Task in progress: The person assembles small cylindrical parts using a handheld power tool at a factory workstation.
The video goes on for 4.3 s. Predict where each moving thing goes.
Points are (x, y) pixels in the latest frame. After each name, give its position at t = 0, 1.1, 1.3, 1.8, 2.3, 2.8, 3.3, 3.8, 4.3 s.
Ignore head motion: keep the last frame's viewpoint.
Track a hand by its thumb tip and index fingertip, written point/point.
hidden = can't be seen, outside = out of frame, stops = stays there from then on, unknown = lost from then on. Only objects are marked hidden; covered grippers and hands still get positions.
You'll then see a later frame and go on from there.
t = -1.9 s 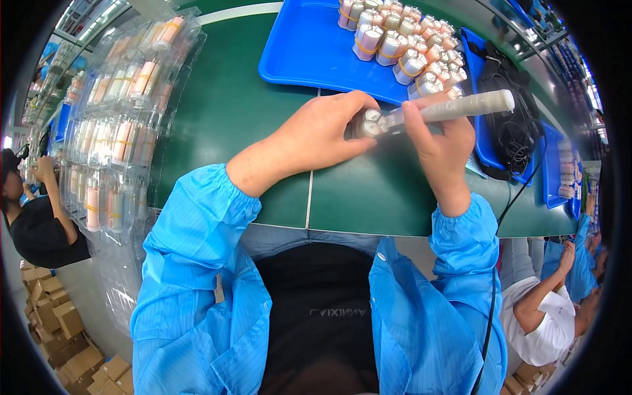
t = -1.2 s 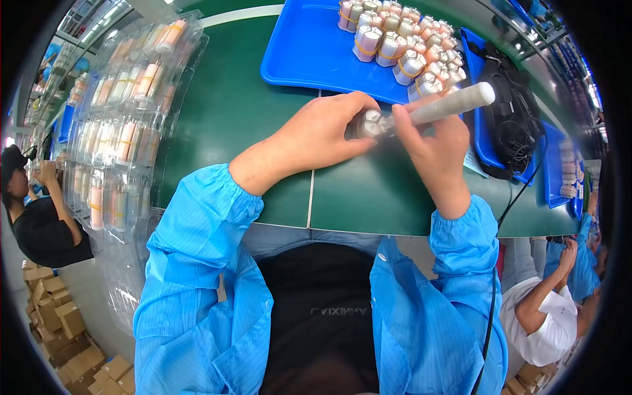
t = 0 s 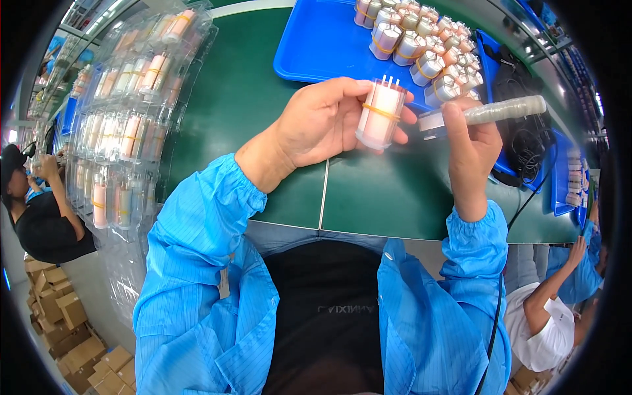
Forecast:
tape-wrapped handheld tool: (482, 114) (455, 107) (453, 113) (453, 119) (452, 121) (401, 107) (493, 113) (476, 132) (465, 117)
rubber-banded bundle of pastel cylinders: (381, 116) (88, 175) (49, 156) (81, 193) hidden hidden hidden hidden hidden
rubber-banded bundle of pastel cylinders: (384, 40) (384, 40) (384, 40) (384, 40) (383, 40) (381, 40) (388, 117) (393, 134) (389, 133)
left hand: (367, 79)/(409, 93) (105, 184)/(68, 157) (59, 159)/(42, 149) (83, 204)/(80, 199) (377, 71)/(391, 40) (372, 48)/(386, 27) (393, 136)/(409, 80) (395, 148)/(405, 113) unknown
right hand: (447, 109)/(447, 104) (423, 104)/(428, 103) (418, 110)/(423, 110) (419, 115)/(424, 115) (404, 118)/(420, 119) (388, 118)/(415, 125) (447, 98)/(454, 105) (427, 115)/(438, 118) (417, 112)/(430, 117)

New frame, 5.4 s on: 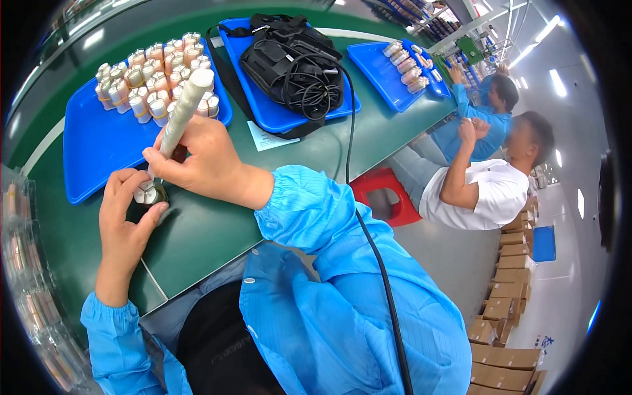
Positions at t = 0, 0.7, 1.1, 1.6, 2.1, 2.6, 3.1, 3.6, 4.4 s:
tape-wrapped handheld tool: (180, 118) (208, 113) (200, 125) (190, 128) (189, 128) (206, 105) (203, 121) (196, 127) (192, 121)
rubber-banded bundle of pastel cylinders: (148, 196) (155, 189) (160, 187) (158, 189) (157, 190) (165, 193) (169, 193) (159, 189) (158, 188)
left hand: (152, 208)/(146, 175) (169, 202)/(157, 174) (173, 199)/(161, 171) (171, 197)/(160, 172) (170, 198)/(158, 171) (171, 207)/(167, 168) (173, 206)/(163, 168) (175, 200)/(157, 175) (175, 200)/(154, 173)
right hand: (150, 155)/(164, 151) (165, 147)/(174, 143) (162, 152)/(170, 146) (159, 159)/(168, 151) (158, 159)/(167, 154) (174, 127)/(180, 123) (166, 146)/(174, 140) (163, 152)/(172, 147) (162, 152)/(170, 144)

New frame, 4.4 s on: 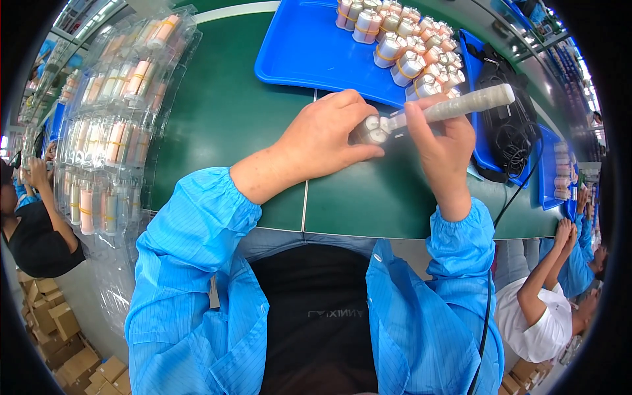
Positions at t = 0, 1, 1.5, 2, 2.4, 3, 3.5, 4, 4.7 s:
tape-wrapped handheld tool: (449, 108) (441, 105) (444, 104) (453, 113) (453, 126) (442, 128) (472, 121) (447, 119) (457, 112)
right hand: (405, 108)/(414, 106) (395, 110)/(405, 110) (396, 107)/(404, 107) (403, 109)/(416, 111) (403, 115)/(418, 118) (395, 117)/(411, 115) (417, 110)/(426, 111) (400, 115)/(412, 112) (411, 110)/(419, 106)

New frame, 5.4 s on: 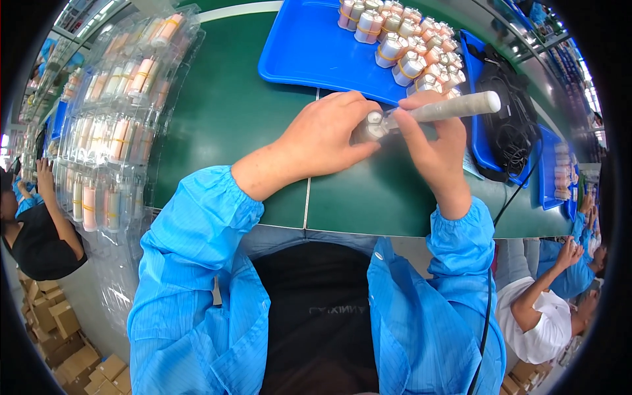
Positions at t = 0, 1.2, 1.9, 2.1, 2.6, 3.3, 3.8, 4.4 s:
tape-wrapped handheld tool: (442, 110) (464, 102) (459, 119) (436, 110) (431, 112) (434, 118) (432, 117) (434, 125)
rubber-banded bundle of pastel cylinders: (371, 126) (364, 102) (370, 105) (339, 90) (65, 207) (88, 82) (96, 127) (97, 130)
left hand: (374, 146)/(376, 113) (352, 78)/(381, 83) (339, 76)/(377, 86) (343, 96)/(343, 69) (74, 211)/(56, 207) (84, 85)/(76, 85) (92, 135)/(86, 127) (93, 142)/(90, 121)
right hand: (396, 113)/(409, 107) (440, 95)/(432, 90) (408, 107)/(416, 102) (402, 111)/(410, 107) (399, 109)/(404, 107) (402, 113)/(411, 108) (401, 116)/(409, 108) (397, 120)/(406, 113)

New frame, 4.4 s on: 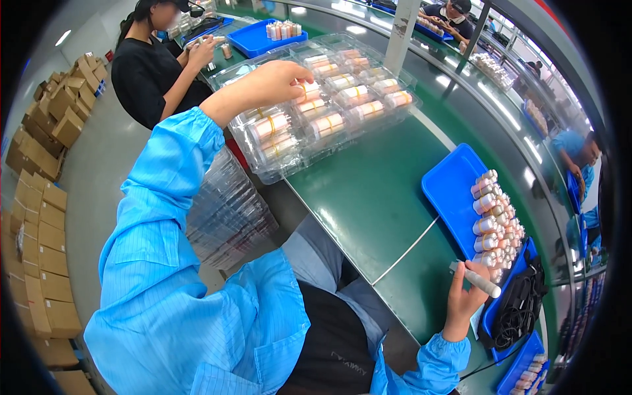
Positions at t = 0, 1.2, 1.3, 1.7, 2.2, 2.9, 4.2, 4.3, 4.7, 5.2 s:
tape-wrapped handheld tool: (477, 279) (474, 281) (474, 280) (476, 279) (465, 275) (449, 269) (455, 243) (452, 242) (445, 252) (474, 270)
rubber-banded bundle of pastel cylinders: (307, 91) (305, 87) (304, 82) (319, 107) hidden hidden hidden hidden hidden hidden
rubber-banded bundle of pastel cylinders: (484, 226) (484, 226) (484, 226) (484, 226) (484, 226) (481, 221) (453, 235) (451, 233) (447, 236) (445, 237)
left hand: (298, 93)/(308, 80) (296, 90)/(289, 83) (297, 87)/(290, 80) (312, 110)/(311, 94) (401, 217)/(408, 209) (479, 225)/(483, 222) (444, 236)/(462, 235) (443, 235)/(460, 234) (443, 239)/(459, 235) (441, 250)/(457, 231)
right hand: (461, 264)/(468, 263) (459, 264)/(466, 263) (459, 264)/(466, 263) (460, 265)/(467, 264) (451, 257)/(460, 259) (443, 256)/(456, 250) (448, 245)/(453, 250) (446, 245)/(451, 250) (439, 253)/(447, 253) (456, 258)/(461, 257)

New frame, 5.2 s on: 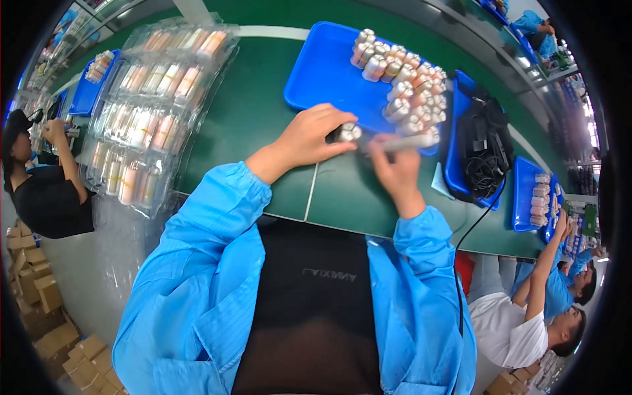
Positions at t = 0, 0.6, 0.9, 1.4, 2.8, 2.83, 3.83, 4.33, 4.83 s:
tape-wrapped handheld tool: (403, 144) (412, 119) (415, 124) (415, 127) (407, 140) (408, 141) (429, 137) (409, 129) (406, 133)
rubber-banded bundle of pastel cylinders: (346, 133) (344, 120) (345, 123) (351, 137) (356, 152) (356, 152) (357, 147) stops
left hand: (352, 147)/(356, 120) (354, 135)/(352, 106) (352, 137)/(351, 106) (358, 155)/(358, 125) (358, 169)/(360, 143) (358, 169)/(360, 143) (359, 162)/(366, 137) (357, 158)/(362, 136) (356, 157)/(360, 135)
right hand: (375, 143)/(380, 139) (380, 110)/(382, 107) (383, 113)/(384, 110) (381, 123)/(385, 124) (374, 147)/(381, 143) (374, 147)/(381, 143) (402, 132)/(403, 129) (380, 133)/(385, 128) (376, 134)/(383, 129)

